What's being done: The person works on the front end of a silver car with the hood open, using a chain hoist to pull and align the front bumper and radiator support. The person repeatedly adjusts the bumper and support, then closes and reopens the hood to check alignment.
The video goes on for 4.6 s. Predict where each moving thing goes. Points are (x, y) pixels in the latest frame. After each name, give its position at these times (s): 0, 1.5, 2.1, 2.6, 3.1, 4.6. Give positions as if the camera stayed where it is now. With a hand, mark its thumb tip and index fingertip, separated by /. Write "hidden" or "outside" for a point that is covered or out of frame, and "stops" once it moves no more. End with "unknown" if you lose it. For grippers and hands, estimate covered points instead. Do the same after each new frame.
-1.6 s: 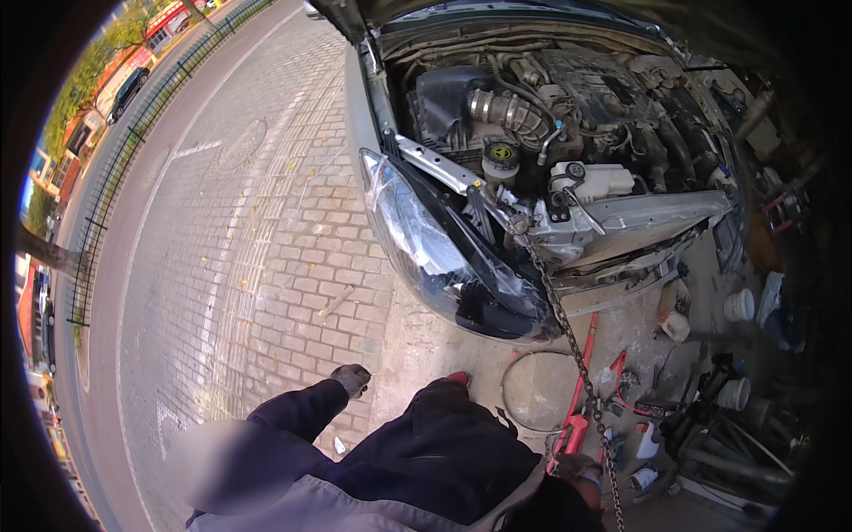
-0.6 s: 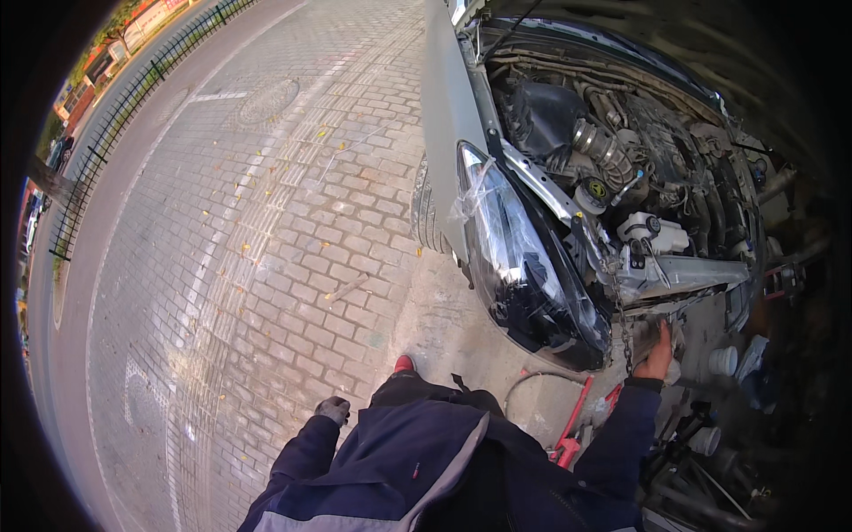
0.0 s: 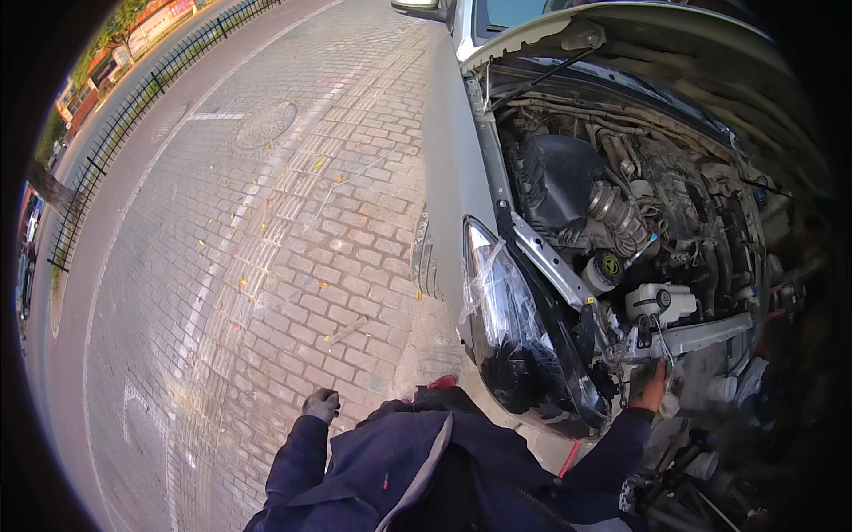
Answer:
taped headlight assembly: (522, 339) (522, 339) (522, 339) (522, 339) (522, 339) (503, 346)
left hand: (336, 394)/(337, 394) (402, 258)/(408, 254) (489, 197)/(498, 186) (499, 198)/(503, 196) (492, 197)/(499, 194) (490, 191)/(495, 189)
right hand: (662, 360)/(656, 359) (519, 438)/(522, 441) (520, 431)/(517, 432) (524, 454)/(523, 453) (505, 454)/(504, 453) (605, 434)/(603, 429)

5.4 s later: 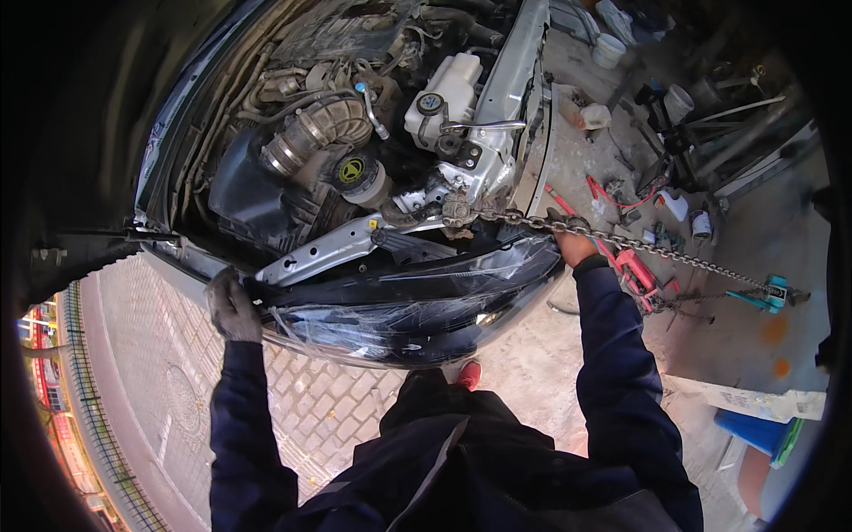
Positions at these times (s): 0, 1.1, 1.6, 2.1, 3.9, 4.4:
taped headlight assembly: (419, 306) (421, 278) (428, 280) (427, 301) (412, 297) (400, 306)
left hand: (231, 281)/(233, 273) (497, 283)/(484, 248) (430, 288)/(402, 255) (274, 318)/(257, 345) (253, 306)/(244, 321) (400, 357)/(436, 329)
right hand: (550, 226)/(546, 213) (529, 222)/(533, 231) (606, 222)/(596, 231) (547, 221)/(538, 230) (568, 202)/(543, 210) (577, 200)/(555, 210)

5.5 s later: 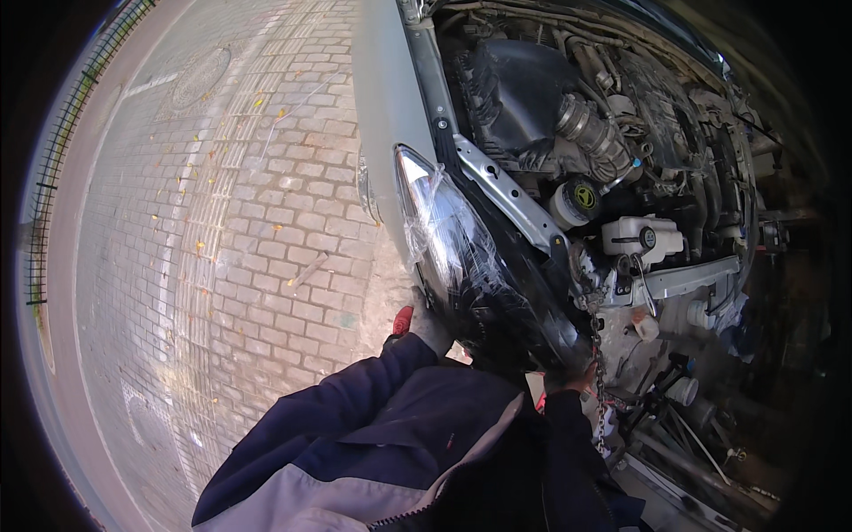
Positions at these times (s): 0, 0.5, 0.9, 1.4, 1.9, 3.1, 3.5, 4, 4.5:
taped headlight assembly: (479, 273) (479, 280) (472, 281) (471, 282) (472, 281) (474, 279) (484, 284) (486, 285) (495, 291)
left hand: (417, 287)/(460, 283) (464, 315)/(451, 284) (450, 309)/(446, 287) (403, 287)/(447, 277) (403, 277)/(450, 278) (404, 277)/(443, 285) (447, 280)/(448, 280) (549, 235)/(547, 220) (546, 228)/(543, 218)
right hand: (593, 362)/(577, 343) (601, 364)/(584, 351) (588, 350)/(579, 338) (584, 350)/(577, 340) (587, 351)/(579, 345) (595, 362)/(582, 351) (586, 353)/(576, 344) (566, 369)/(554, 361) (546, 390)/(544, 380)

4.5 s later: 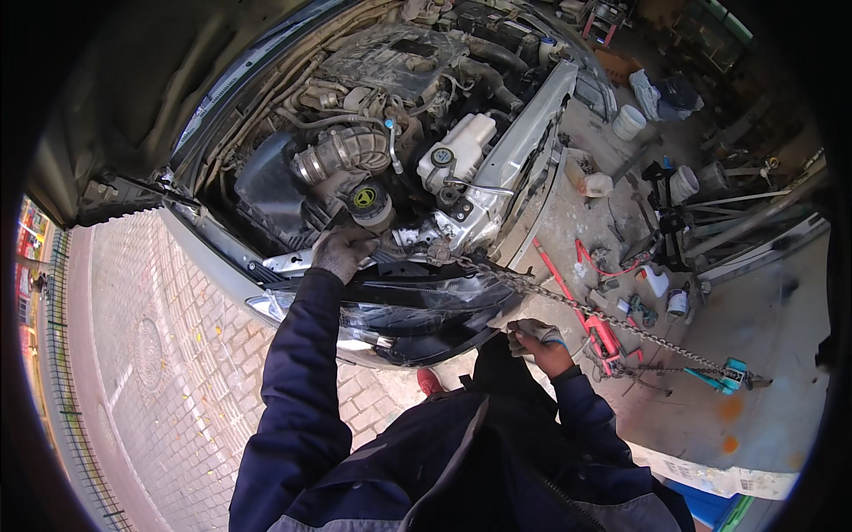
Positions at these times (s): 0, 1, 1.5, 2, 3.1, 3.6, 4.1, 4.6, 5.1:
taped headlight assembly: (393, 317) (393, 315) (396, 316) (397, 318) (396, 319) (394, 318) (395, 319) (404, 316) (415, 304)
left hand: (372, 244)/(369, 239) (374, 245)/(372, 238) (371, 246)/(371, 238) (369, 247)/(372, 238) (371, 247)/(374, 238) (370, 246)/(373, 239) (371, 246)/(375, 237) (380, 249)/(380, 238) (384, 242)/(385, 230)
right hand: (518, 335)/(511, 328) (538, 299)/(532, 300) (528, 269)/(523, 264) (528, 270)/(524, 265) (529, 271)/(525, 267) (530, 269)/(525, 266) (529, 270)/(524, 267) (535, 269)/(525, 266) (544, 264)/(526, 263)

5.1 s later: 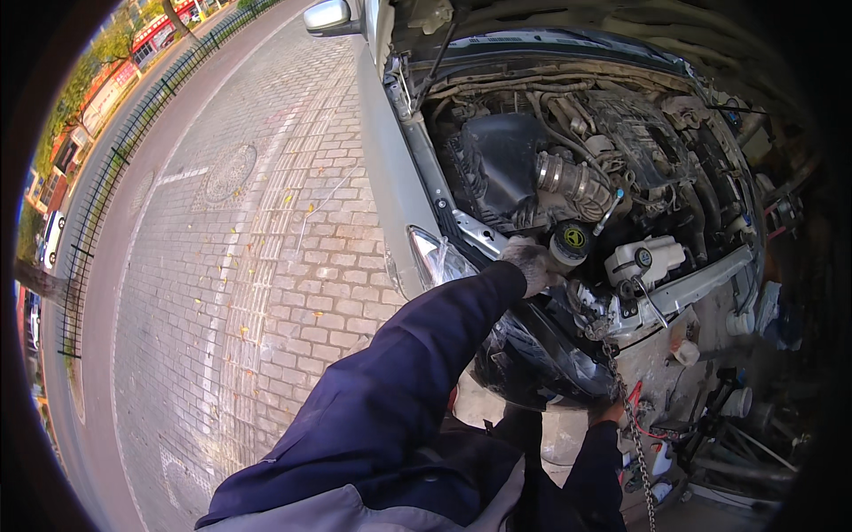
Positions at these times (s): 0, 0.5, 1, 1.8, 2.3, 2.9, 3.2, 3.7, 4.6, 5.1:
taped headlight assembly: (522, 339) (521, 349) (537, 355) (529, 351) (523, 342) (515, 342) (514, 345) (513, 343) (530, 356) (530, 356)
left hand: (559, 282)/(563, 273) (559, 283)/(562, 276) (566, 286)/(563, 285) (562, 292)/(559, 292) (560, 285)/(558, 284) (560, 282)/(564, 270) (557, 283)/(561, 273) (556, 276)/(551, 266) (588, 295)/(576, 283) (574, 286)/(572, 278)
right hand: (623, 385)/(610, 374) (604, 392)/(622, 378) (617, 385)/(637, 379) (619, 385)/(620, 385) (625, 386)/(618, 381) (632, 386)/(621, 378) (627, 384)/(616, 377) (621, 385)/(608, 378) (572, 449)/(562, 451) (561, 438)/(557, 440)

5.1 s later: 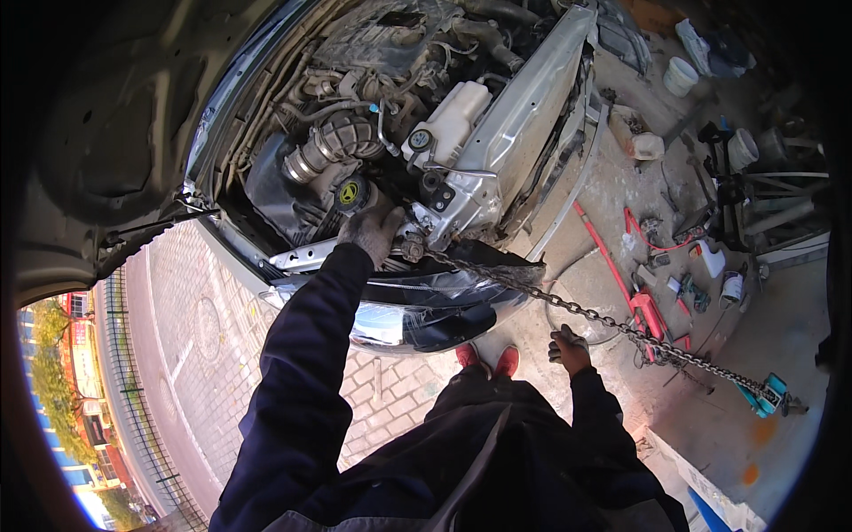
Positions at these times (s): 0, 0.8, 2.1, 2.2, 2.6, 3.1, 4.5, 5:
left hand: (396, 222)/(396, 213) (393, 219)/(395, 210) (378, 206)/(376, 201) (378, 205)/(375, 201) (370, 202)/(354, 182) (491, 365)/(489, 343) (542, 416)/(530, 407) (676, 366)/(683, 343)
right hand: (554, 334)/(554, 337) (568, 342)/(567, 348) (623, 399)/(615, 409) (629, 404)/(620, 414) (693, 416)/(692, 417) (722, 397)/(725, 394) (740, 406)/(734, 395) (755, 411)/(749, 402)

